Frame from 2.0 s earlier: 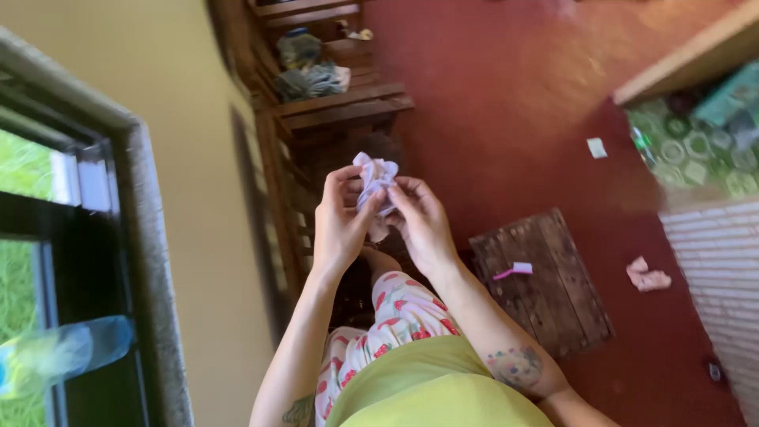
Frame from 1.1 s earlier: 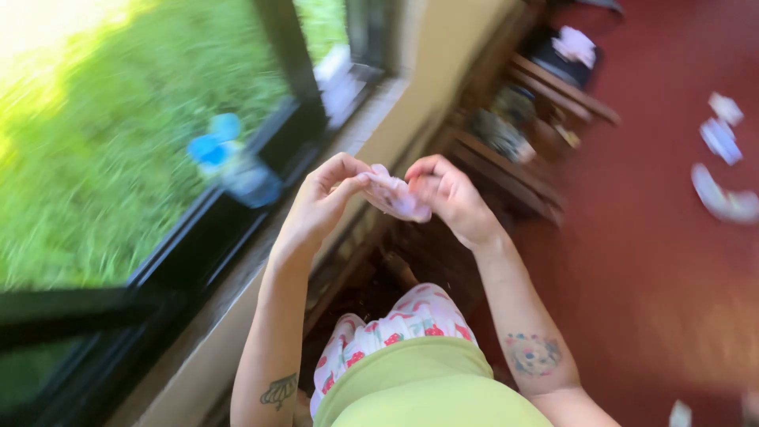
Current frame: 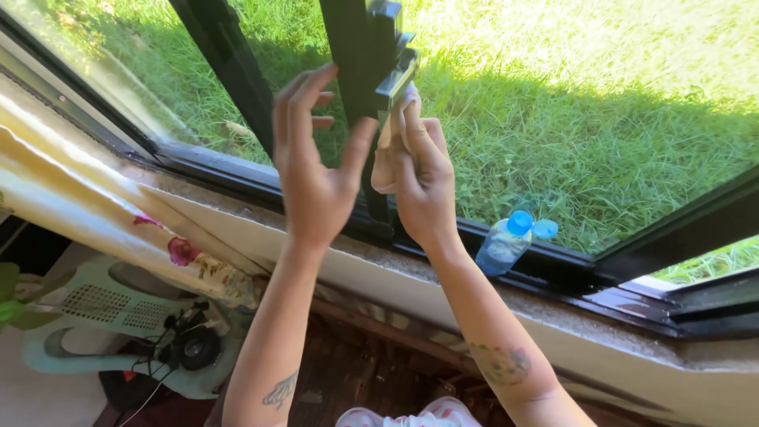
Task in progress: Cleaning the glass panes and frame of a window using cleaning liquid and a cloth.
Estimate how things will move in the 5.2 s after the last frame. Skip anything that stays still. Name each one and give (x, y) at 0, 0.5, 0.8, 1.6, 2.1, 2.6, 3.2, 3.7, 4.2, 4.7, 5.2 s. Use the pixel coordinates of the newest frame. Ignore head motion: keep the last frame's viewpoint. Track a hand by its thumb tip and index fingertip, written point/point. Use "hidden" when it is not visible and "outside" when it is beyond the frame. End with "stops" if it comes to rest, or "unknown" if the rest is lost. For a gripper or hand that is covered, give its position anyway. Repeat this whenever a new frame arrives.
small pale pink cloth: (390, 148) (403, 70) (396, 62) (393, 40) (399, 43) (376, 52) (365, 39) (356, 28) outside (406, 34) outside
left hand: (370, 118)/(333, 69) (352, 135)/(298, 67) (358, 135)/(307, 69) (371, 131)/(321, 69) (366, 138)/(316, 76) (367, 143)/(319, 85) (366, 139)/(315, 77) (291, 128)/(268, 80) (279, 130)/(267, 86) (331, 118)/(298, 66) (292, 125)/(272, 74)
right hand: (400, 151)/(405, 92) (418, 102)/(391, 67) (420, 108)/(384, 67) (410, 69)/(393, 33) (410, 72)/(389, 34) (403, 99)/(336, 49) outside (380, 41)/(351, 33) (420, 34)/(382, 34) outside (422, 31)/outside

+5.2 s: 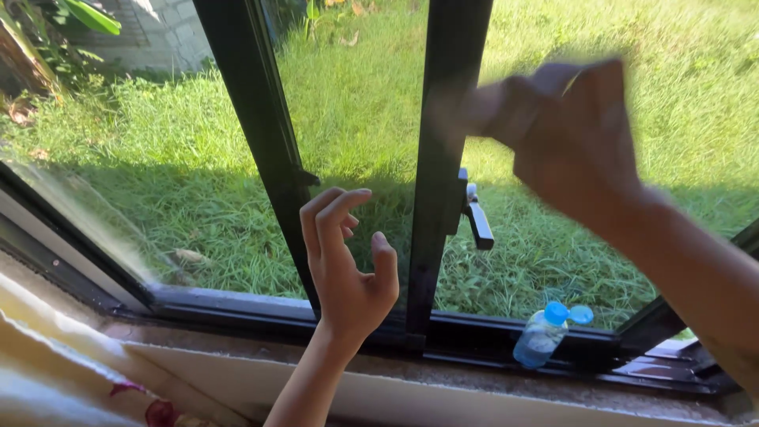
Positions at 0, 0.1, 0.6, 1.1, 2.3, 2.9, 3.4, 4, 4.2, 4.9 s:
small pale pink cloth: (474, 109) (477, 101) (547, 201) (493, 222) (457, 201) (444, 216) (427, 187) (411, 148) (407, 143) (417, 151)
black window latch handle: (478, 221) (478, 221) (489, 193) (460, 208) hidden (425, 208) stops
left hand: (374, 237)/(364, 195) (379, 238)/(370, 196) (471, 217)/(480, 199) (448, 241)/(445, 253) (426, 255)/(385, 224) (424, 244)/(386, 216) (413, 248)/(370, 219) (409, 284)/(356, 242) (422, 277)/(368, 233) (423, 276)/(378, 230)
right hand: (482, 145)/(484, 117) (488, 120)/(488, 103) (553, 227)/(532, 188) (503, 244)/(488, 209) (435, 220)/(446, 210) (422, 236)/(427, 221) (406, 219)/(417, 194) (373, 180)/(412, 137) (364, 181)/(406, 139) (403, 174)/(416, 168)

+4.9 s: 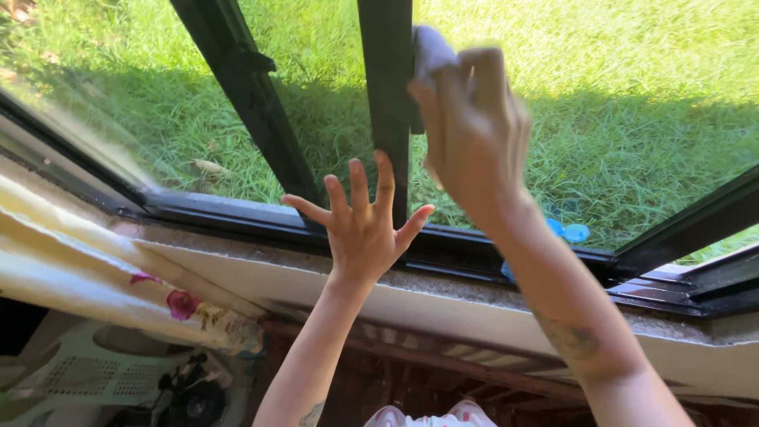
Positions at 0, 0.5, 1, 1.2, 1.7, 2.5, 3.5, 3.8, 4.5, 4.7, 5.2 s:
small pale pink cloth: (434, 55) (474, 117) (459, 93) (449, 89) (425, 150) (409, 165) (404, 215) (426, 165) (404, 176) (403, 174) (395, 170)
left hand: (430, 209)/(383, 155) (415, 201)/(355, 165) (418, 200)/(367, 164) (414, 199)/(363, 166) (397, 196)/(347, 165) (388, 198)/(347, 166) (383, 197)/(340, 169) (396, 198)/(344, 164) (390, 193)/(355, 159) (387, 200)/(358, 160) (400, 198)/(349, 169)
right hand: (414, 85)/(432, 79) (473, 127)/(467, 88) (466, 105)/(454, 67) (458, 129)/(435, 87) (427, 171)/(413, 162) (401, 191)/(408, 148) (418, 151)/(406, 139) (440, 141)/(429, 121) (402, 192)/(408, 172) (407, 192)/(399, 160) (387, 188)/(386, 159)

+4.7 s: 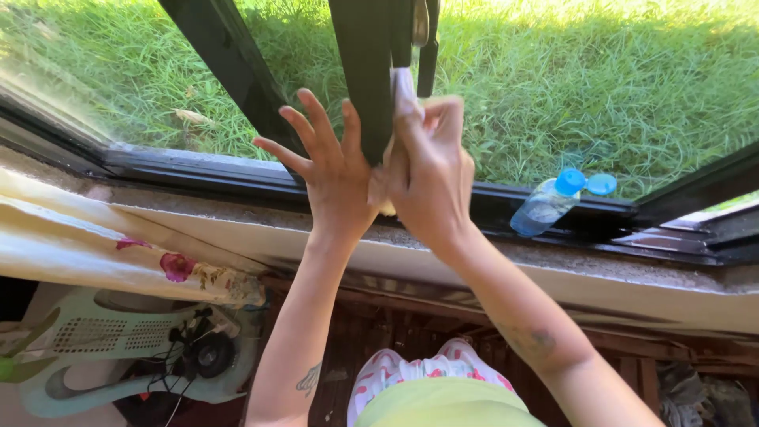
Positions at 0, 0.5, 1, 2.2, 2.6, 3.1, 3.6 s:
small pale pink cloth: (401, 113) (391, 108) (401, 64) (433, 63) (407, 96) (396, 71) (402, 117)
left hand: (381, 146)/(346, 98) (395, 144)/(335, 107) (396, 148)/(342, 100) outside outside outside outside
right hand: (405, 136)/(396, 95) (381, 131)/(380, 93) (393, 110)/(398, 40) (442, 82)/(427, 42) (418, 71)/(420, 35) (406, 93)/(402, 60) (412, 137)/(399, 96)

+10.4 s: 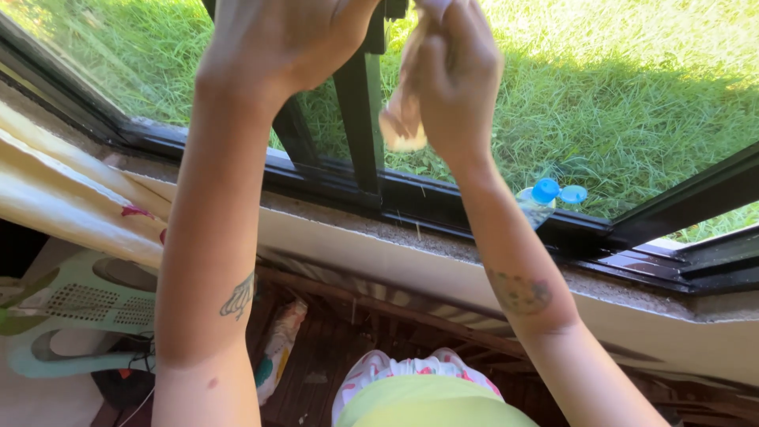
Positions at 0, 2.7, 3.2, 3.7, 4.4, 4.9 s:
small pale pink cloth: (406, 101) (427, 194) (450, 184) (460, 187) (490, 197) (476, 163)
black-framed sliding glass window pane: (498, 89) (498, 89) (498, 89) (541, 140) (547, 127) (551, 111)
right hand: (444, 36)/(427, 21) (432, 213)/(428, 206) (451, 194)/(452, 193) (461, 201)/(456, 188) (489, 206)/(493, 189) (472, 174)/(478, 154)

